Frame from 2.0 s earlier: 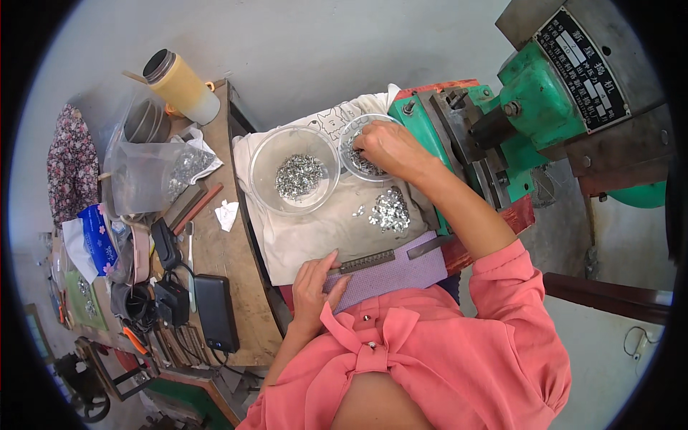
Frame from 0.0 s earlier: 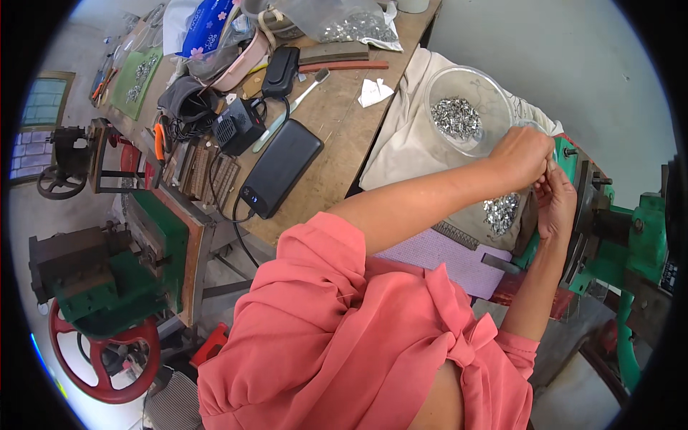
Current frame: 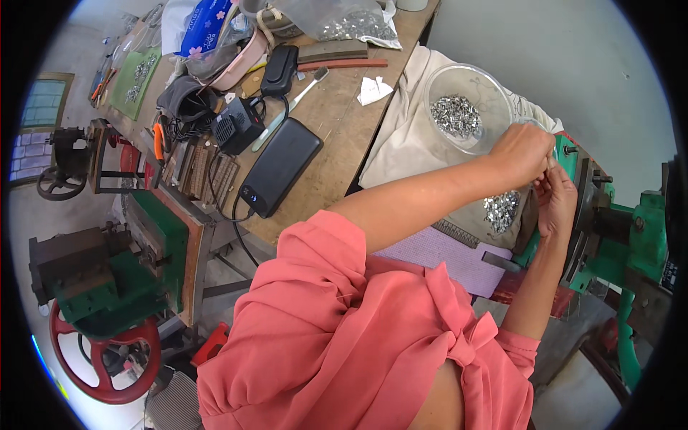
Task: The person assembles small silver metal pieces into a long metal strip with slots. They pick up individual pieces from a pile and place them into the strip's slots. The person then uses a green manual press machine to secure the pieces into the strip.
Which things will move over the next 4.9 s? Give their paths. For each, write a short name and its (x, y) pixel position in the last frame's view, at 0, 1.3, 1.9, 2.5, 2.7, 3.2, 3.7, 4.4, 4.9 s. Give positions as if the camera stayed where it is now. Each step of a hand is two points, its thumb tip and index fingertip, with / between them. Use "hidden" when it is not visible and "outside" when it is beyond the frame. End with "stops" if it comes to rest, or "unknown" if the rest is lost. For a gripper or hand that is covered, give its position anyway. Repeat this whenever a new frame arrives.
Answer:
slotted metal strip: (457, 233) (457, 233) (445, 231) (443, 230) (443, 230) (441, 230) (435, 225) (445, 224) (440, 224)
left hand: (540, 157)/(540, 158) (440, 202)/(451, 187) (416, 227)/(422, 215) (415, 222)/(418, 216) (418, 226)/(421, 214) (420, 228)/(423, 209) (413, 229)/(417, 216) (422, 228)/(426, 218) (416, 228)/(424, 216)
right hand: (551, 160)/(543, 156) (492, 204)/(494, 201) (464, 217)/(470, 213) (455, 218)/(461, 214) (453, 218)/(459, 214) (449, 218)/(454, 214) (430, 218)/(433, 214) (437, 223)/(443, 217) (433, 222)/(441, 215)

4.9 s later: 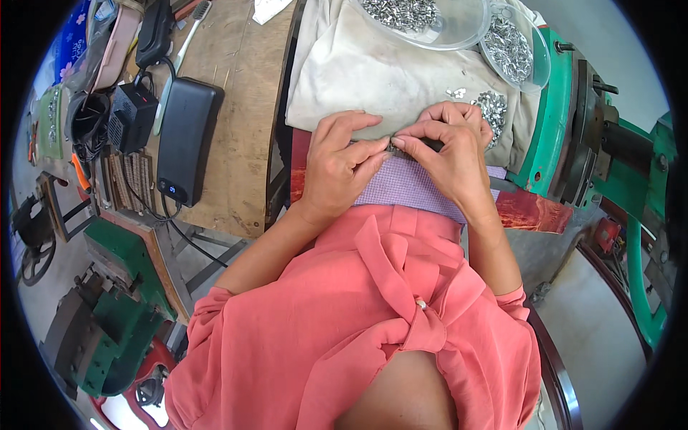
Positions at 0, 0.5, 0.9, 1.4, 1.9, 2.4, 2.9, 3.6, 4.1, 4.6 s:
slotted metal strip: (409, 146) (406, 146) (408, 149) (411, 152) (412, 152) (415, 153) (416, 153) (417, 154) (418, 159) (397, 174)
left hand: (378, 157)/(385, 141) (377, 156)/(384, 140) (377, 157)/(385, 140) (378, 156)/(383, 139) (376, 156)/(381, 138) (375, 155)/(378, 139) (374, 155)/(377, 138) (373, 155)/(376, 138) (371, 163)/(371, 143) (355, 187)/(352, 172)
right hand: (398, 146)/(407, 134) (398, 145)/(409, 134) (406, 147)/(416, 137) (419, 151)/(428, 142) (424, 152)/(433, 143) (430, 155)/(438, 147) (439, 159)/(447, 150) (451, 161)/(457, 155) (457, 175)/(460, 168) (447, 165)/(447, 159)

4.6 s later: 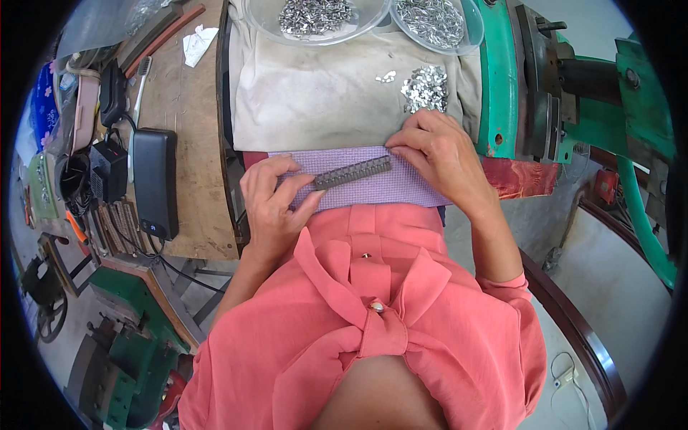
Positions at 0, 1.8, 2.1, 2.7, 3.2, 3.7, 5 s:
slotted metal strip: (353, 172) (369, 149) (370, 148) (370, 148) (370, 148) (368, 151) (409, 163)
flat metal cover bar: hidden hidden hidden (444, 158) (445, 154) (376, 150) (415, 160)
left hand: (316, 194)/(307, 180) (326, 164)/(323, 142) (323, 164)/(319, 139) (314, 154)/(309, 129) (313, 146)/(311, 141) (319, 140)/(313, 145) (360, 162)/(369, 145)
right hand: (400, 152)/(398, 145) (409, 146)/(412, 137) (410, 149)/(412, 139) (464, 175)/(476, 158) (452, 171)/(462, 155) (400, 164)/(404, 145) (434, 179)/(448, 165)

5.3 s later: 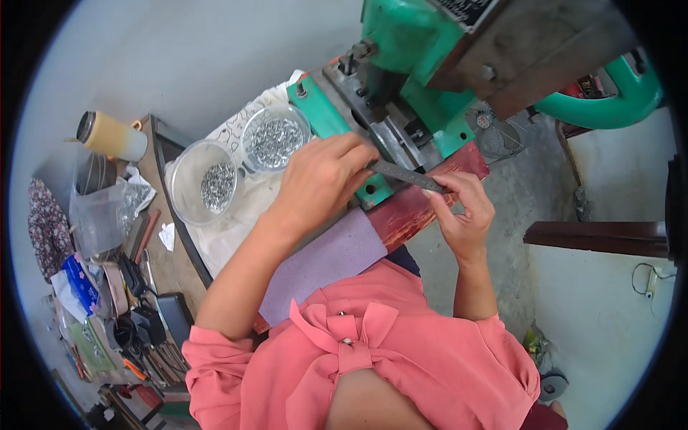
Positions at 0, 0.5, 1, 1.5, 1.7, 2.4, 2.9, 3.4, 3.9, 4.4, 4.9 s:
slotted metal strip: (404, 176) (433, 185) (436, 196) (435, 199) (437, 198) (403, 143) (399, 137) (403, 145) stops
flat metal cover bar: (406, 174) (437, 186) (440, 197) (437, 200) (439, 198) (407, 142) (402, 136) (408, 145) stops
green press handwheel: (602, 107) (602, 107) (602, 107) (602, 107) (602, 107) (602, 107) (602, 107) (602, 107) (626, 120) hidden hidden
sliding steel die block: (399, 143) (399, 143) (399, 143) (399, 143) (399, 143) (399, 143) (399, 143) (399, 143) (399, 146) (397, 122) (394, 119)
left hand: (360, 177)/(366, 159) (408, 165)/(414, 156) (414, 171)/(419, 165) (411, 175)/(416, 169) (412, 174)/(416, 167) (383, 183)/(402, 157) (384, 189)/(404, 157) (387, 192)/(370, 129) (397, 187)/(369, 127) (394, 149)/(361, 97) (394, 143)/(361, 93)
right hand: (425, 192)/(434, 178) (439, 211)/(450, 207) (438, 223)/(450, 217) (439, 224)/(448, 216) (439, 222)/(449, 215) (422, 164)/(425, 146) (414, 132)/(415, 130) (509, 139)/(523, 126) (645, 114)/(633, 96) unknown

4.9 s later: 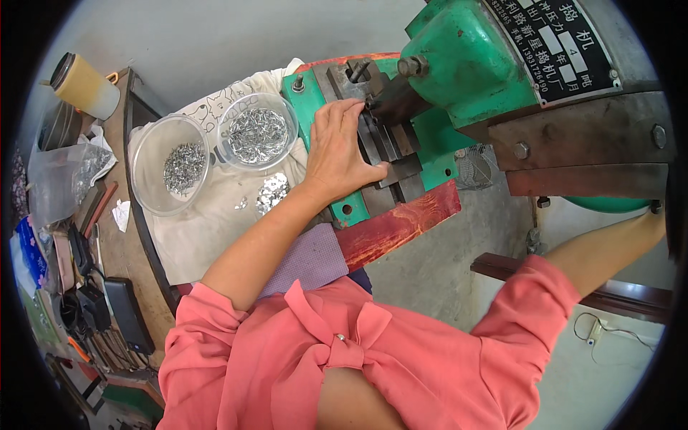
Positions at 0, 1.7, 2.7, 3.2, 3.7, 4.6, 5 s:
slotted metal strip: (385, 134) (385, 134) (385, 134) (385, 134) (385, 134) (388, 198) (379, 249)
flat metal cover bar: (388, 134) (388, 134) (388, 134) (388, 134) (388, 134) (390, 198) (382, 248)
green press handwheel: hidden (600, 202) (522, 200) stops
sliding steel die block: (385, 140) (386, 172) (382, 176) stops
left hand: (377, 163)/(359, 104) (371, 202)/(362, 140) (373, 215)/(363, 135) (372, 221)/(363, 134) (377, 226)/(366, 138) (356, 210)/(360, 162) (334, 243)/(349, 209)

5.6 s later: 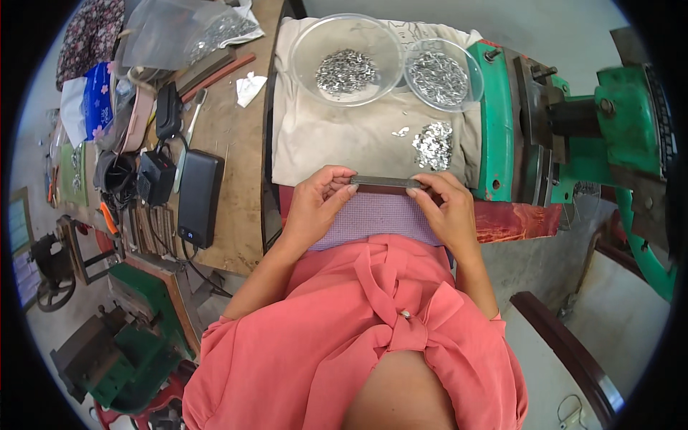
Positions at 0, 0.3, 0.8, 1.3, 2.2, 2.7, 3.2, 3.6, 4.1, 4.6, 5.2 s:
flat metal cover bar: (385, 181) (382, 175) (374, 175) (395, 209) stops
left hand: (353, 190)/(355, 176) (353, 182)/(353, 172) (347, 173)/(352, 168) (351, 177)/(352, 173) (375, 187)/(374, 183) (380, 192)/(382, 190) (393, 199)/(393, 198) (387, 204)/(387, 193) (381, 203)/(384, 194) (377, 200)/(376, 195) (367, 185)/(368, 187)
right hand: (413, 193)/(419, 177) (412, 187)/(419, 170) (397, 192)/(398, 176) (411, 220)/(413, 206) (388, 201)/(390, 184) (389, 198)/(393, 192) (400, 201)/(407, 199) (400, 199)/(404, 192) (397, 198)/(401, 191) (395, 195)/(397, 187) (394, 196)/(395, 188)

